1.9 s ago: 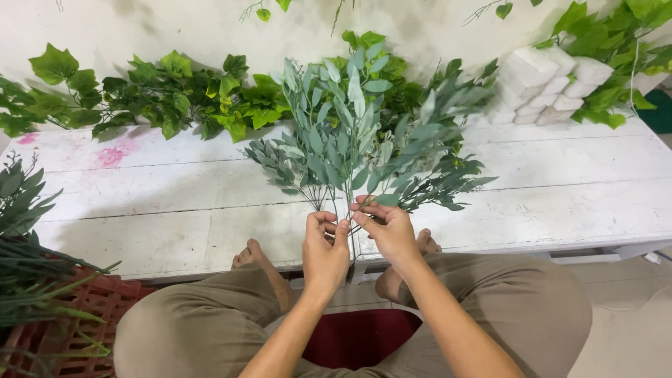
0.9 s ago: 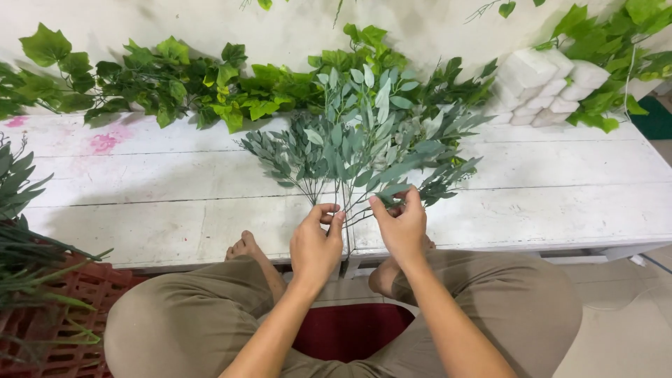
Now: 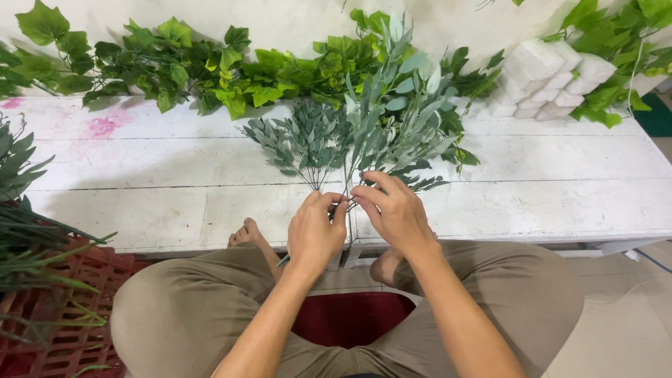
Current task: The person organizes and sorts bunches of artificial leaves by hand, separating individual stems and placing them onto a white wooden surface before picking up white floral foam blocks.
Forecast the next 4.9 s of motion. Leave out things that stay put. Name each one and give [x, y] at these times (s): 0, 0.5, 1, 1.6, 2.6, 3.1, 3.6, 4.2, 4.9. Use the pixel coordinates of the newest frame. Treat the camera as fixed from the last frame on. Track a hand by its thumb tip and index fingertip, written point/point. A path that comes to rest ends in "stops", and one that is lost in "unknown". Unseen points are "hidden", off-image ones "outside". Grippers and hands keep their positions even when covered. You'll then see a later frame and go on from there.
bunch of grey-green artificial leaves: [386, 126] [389, 135] [384, 123] [393, 132] [406, 133] [407, 134] [352, 129] [342, 120] [358, 115]
left hand: [344, 206]/[345, 204] [350, 208]/[351, 207] [350, 206]/[350, 203] [354, 208]/[356, 205] [359, 213]/[359, 203] [357, 214]/[359, 207] [348, 200]/[332, 200] [352, 202]/[359, 210] [349, 210]/[365, 207]
right hand: [359, 194]/[355, 193] [364, 196]/[364, 199] [365, 190]/[363, 184] [371, 185]/[365, 200] [396, 179]/[413, 176] [369, 189]/[372, 191] [374, 188]/[360, 192] [377, 187]/[364, 195] [371, 193]/[368, 190]

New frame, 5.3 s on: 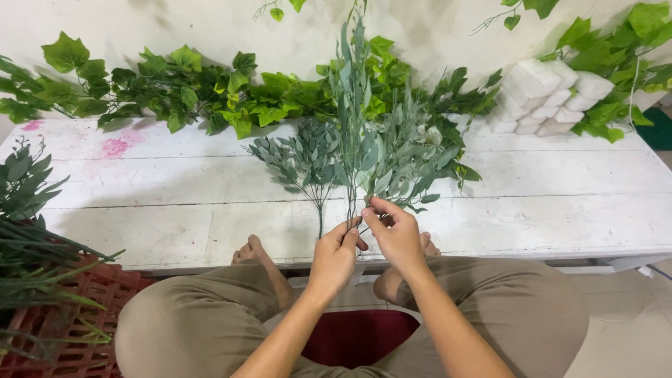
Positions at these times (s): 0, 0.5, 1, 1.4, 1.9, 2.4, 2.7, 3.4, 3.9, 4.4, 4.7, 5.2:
bunch of grey-green artificial leaves: [370, 142] [382, 139] [386, 149] [399, 156] [392, 157] [394, 161] [403, 162] [399, 160] [397, 157] [400, 156] [396, 154] [391, 154]
left hand: [353, 231]/[362, 223] [352, 234]/[367, 236] [346, 227]/[356, 234] [354, 230]/[362, 238] [356, 231]/[364, 239] [356, 228]/[360, 233] [356, 227]/[359, 231] [355, 227]/[359, 232] [357, 229]/[359, 230] [354, 227]/[357, 230] [355, 229]/[358, 231] [354, 228]/[358, 225]
right hand: [366, 212]/[372, 201] [362, 212]/[367, 205] [363, 215]/[364, 203] [363, 220]/[366, 214] [364, 219]/[368, 200] [366, 214]/[371, 206] [365, 215]/[369, 208] [366, 217]/[368, 215] [363, 216]/[364, 213] [364, 213]/[363, 211] [367, 212]/[366, 210] [363, 203]/[366, 202]

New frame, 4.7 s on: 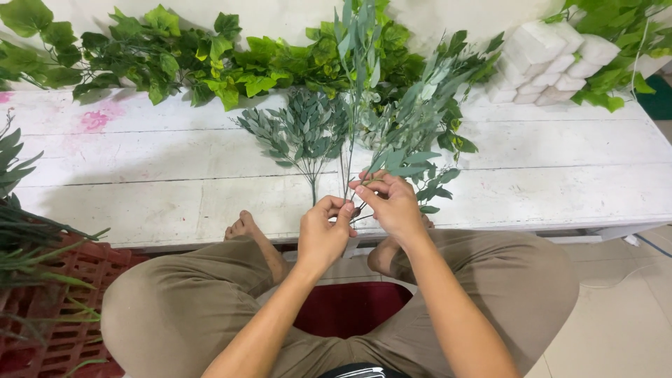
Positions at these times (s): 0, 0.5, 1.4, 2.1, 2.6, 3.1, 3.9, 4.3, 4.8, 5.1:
bunch of grey-green artificial leaves: [391, 126] [385, 126] [403, 127] [370, 111] [357, 104] [344, 103] [305, 105] [298, 98] [310, 101] [315, 105]
left hand: [349, 205]/[351, 207] [347, 204]/[351, 201] [349, 206]/[353, 202] [339, 200]/[339, 181] [341, 201]/[339, 194] [346, 199]/[343, 191] [344, 187]/[340, 186] [344, 184]/[342, 185] [343, 185]/[347, 189] [339, 184]/[343, 184]
right hand: [361, 188]/[359, 186] [356, 178]/[360, 177] [363, 179]/[363, 182] [351, 181]/[342, 177] [357, 184]/[347, 182] [355, 183]/[346, 179] [356, 190]/[352, 187] [353, 192]/[349, 189] [351, 199]/[346, 199] [344, 199]/[350, 198]

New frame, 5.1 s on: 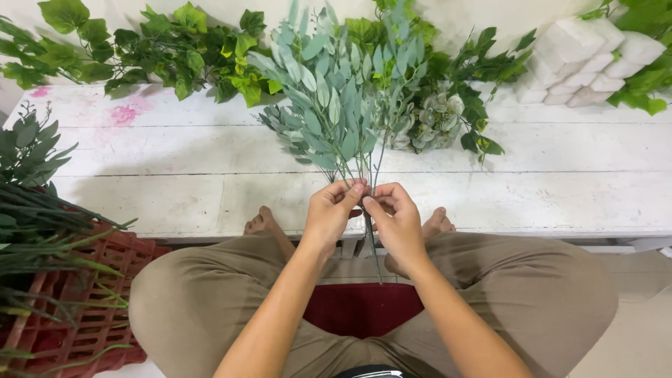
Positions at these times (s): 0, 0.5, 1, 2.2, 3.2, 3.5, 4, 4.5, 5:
bunch of grey-green artificial leaves: [341, 103] [352, 105] [373, 110] [382, 125] [402, 109] [415, 94] [426, 92] [423, 106] [419, 99]
left hand: [363, 184]/[366, 184] [346, 192]/[355, 192] [357, 195]/[365, 200] [360, 214]/[369, 219] [379, 196]/[366, 187] [380, 175]/[374, 176] [382, 164]/[381, 171] [367, 167]/[357, 157] [376, 176]/[367, 163]
right hand: [367, 200]/[373, 199] [366, 191]/[366, 184] [365, 195]/[372, 187] [401, 149]/[404, 143] [440, 116]/[441, 107] [448, 109]/[452, 100] [457, 112]/[466, 99] [440, 127]/[488, 99] [395, 128]/[402, 130]

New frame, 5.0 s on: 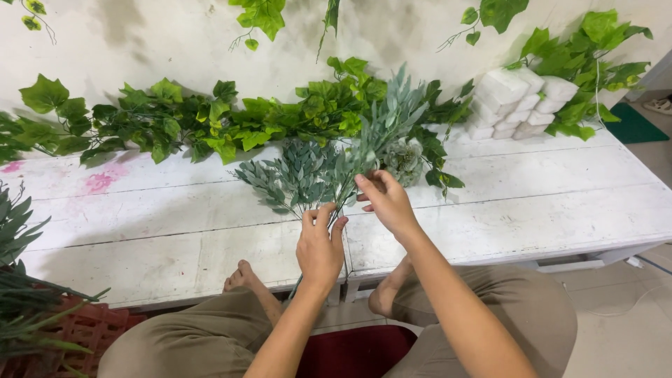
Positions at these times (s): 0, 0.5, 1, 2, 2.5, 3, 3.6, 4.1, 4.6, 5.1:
bunch of grey-green artificial leaves: [373, 149] [339, 141] [333, 144] [336, 151] [341, 157] [343, 157] [333, 153] [341, 145] [340, 145] [349, 143]
left hand: [343, 220]/[334, 209] [336, 218]/[325, 204] [334, 220]/[323, 214] [345, 228]/[337, 219] [347, 228]/[338, 224] [347, 226]/[339, 228] [321, 220]/[328, 218] [327, 221]/[337, 221] stops
right hand: [355, 176]/[363, 176] [348, 200]/[359, 186] [353, 192]/[380, 185] [370, 186]/[377, 182] [381, 176]/[386, 175] [391, 170]/[399, 169] [366, 180]/[367, 177] [340, 205]/[351, 196] [334, 210]/[340, 200] [347, 194]/[352, 194]

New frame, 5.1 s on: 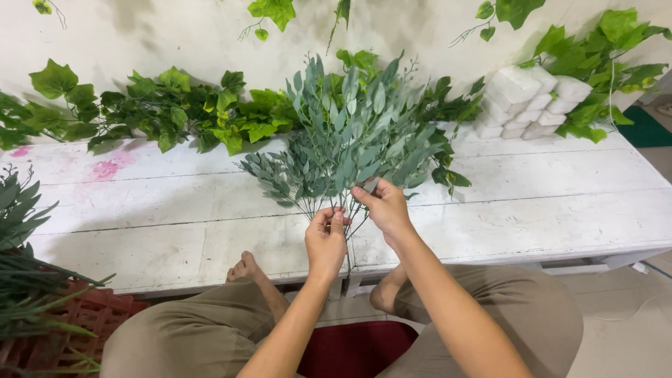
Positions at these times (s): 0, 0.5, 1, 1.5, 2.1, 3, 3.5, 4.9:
bunch of grey-green artificial leaves: [357, 136] [367, 140] [366, 144] [384, 152] [355, 152] [302, 167] [308, 162] [306, 169]
left hand: [335, 214]/[341, 210] [341, 217]/[348, 215] [341, 219]/[348, 218] [352, 225]/[359, 225] [336, 225]/[343, 223] [304, 210]/[303, 212] [300, 206]/[299, 208] [304, 216]/[296, 207]
right hand: [353, 187]/[358, 188] [378, 185]/[380, 178] [353, 183]/[359, 176] [361, 176]/[371, 174] [363, 182]/[375, 166] [317, 231]/[318, 225] [313, 224]/[313, 220] [307, 225]/[318, 214]

